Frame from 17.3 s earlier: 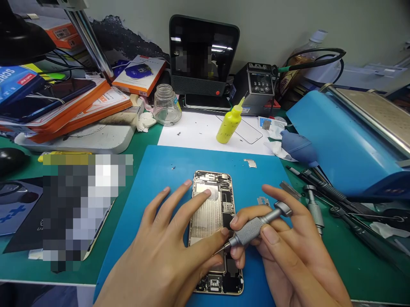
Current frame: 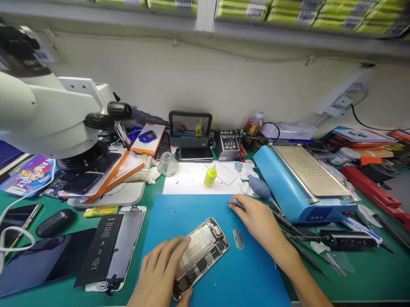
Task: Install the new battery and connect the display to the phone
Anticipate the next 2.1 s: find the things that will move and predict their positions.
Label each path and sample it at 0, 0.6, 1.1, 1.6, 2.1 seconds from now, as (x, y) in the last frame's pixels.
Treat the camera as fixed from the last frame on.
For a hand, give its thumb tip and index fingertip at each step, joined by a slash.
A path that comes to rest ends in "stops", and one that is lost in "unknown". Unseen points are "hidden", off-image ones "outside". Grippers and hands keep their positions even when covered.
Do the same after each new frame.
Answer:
gray precision screwdriver: (240, 205) (244, 284) (235, 287) outside (252, 301)
small metal shield plate: hidden (224, 277) (213, 290) (216, 297) (228, 282)
left hand: (168, 280)/(186, 240) (185, 292)/(188, 260) (202, 284)/(207, 286) (198, 302)/(211, 296) (210, 301)/(210, 272)
right hand: (226, 207)/(229, 201) (224, 272)/(227, 280) (210, 290)/(210, 283) (221, 302)/(223, 301) (240, 287)/(235, 285)

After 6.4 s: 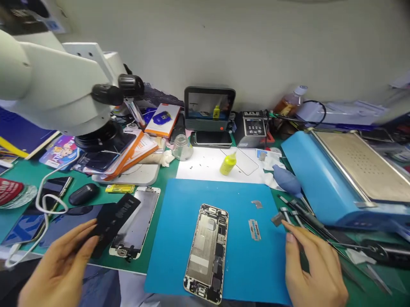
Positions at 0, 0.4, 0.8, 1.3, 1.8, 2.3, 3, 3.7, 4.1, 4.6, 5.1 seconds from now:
black phone battery: hidden (181, 247) (206, 248) (204, 248) stops
right hand: (287, 236)/(283, 222) (259, 261)/(247, 245) (230, 276)/(219, 259) (248, 256)/(240, 243) (248, 256)/(239, 244) (247, 254)/(237, 243) (247, 257)/(237, 246) (244, 256)/(234, 244) (245, 256)/(234, 245) (242, 257)/(232, 245) (207, 283)/(208, 253)

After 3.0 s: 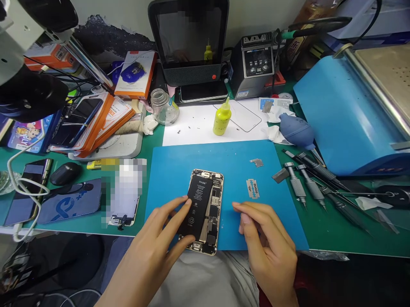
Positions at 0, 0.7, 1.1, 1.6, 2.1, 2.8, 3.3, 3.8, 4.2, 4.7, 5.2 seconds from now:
opened phone body: (202, 211) (203, 211) (203, 211) (203, 210) (203, 209) (203, 210) (201, 212) (208, 207) (213, 201) stops
black phone battery: (195, 208) (198, 209) (198, 209) (196, 209) (196, 208) (197, 208) (198, 210) (203, 207) (208, 200) stops
gray precision screwdriver: (297, 185) (297, 185) (297, 185) (297, 185) (297, 185) (297, 185) (297, 181) (286, 194) (274, 207) (279, 205) (261, 214)
left hand: (190, 232)/(193, 201) (189, 244)/(196, 227) (189, 238)/(195, 227) (181, 234)/(189, 209) (181, 234)/(191, 206) (183, 236)/(195, 216) (191, 251)/(199, 213) (201, 242)/(204, 213) (212, 236)/(210, 214) (212, 227)/(209, 212) (210, 224)/(211, 196)
right hand: (244, 215)/(232, 207) (241, 215)/(229, 205) (241, 215)/(228, 206) (239, 216)/(226, 206) (200, 241)/(201, 215) (206, 245)/(207, 229) (296, 186)/(300, 178) unknown

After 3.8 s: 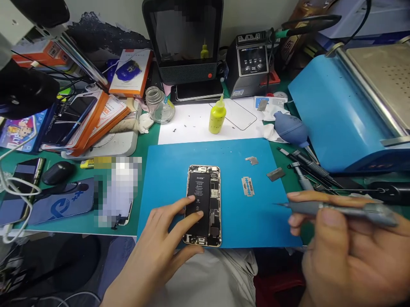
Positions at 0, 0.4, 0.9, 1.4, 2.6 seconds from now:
opened phone body: (203, 206) (209, 198) (210, 198) (208, 197) (201, 195)
black phone battery: (198, 205) (203, 198) (204, 197) (203, 196) (197, 194)
gray precision screwdriver: (279, 190) (267, 203) (270, 199) (251, 207) (233, 208)
left hand: (196, 239)/(198, 211) (206, 234)/(204, 212) (206, 224)/(204, 209) (205, 222)/(205, 193) (196, 210)/(199, 206)

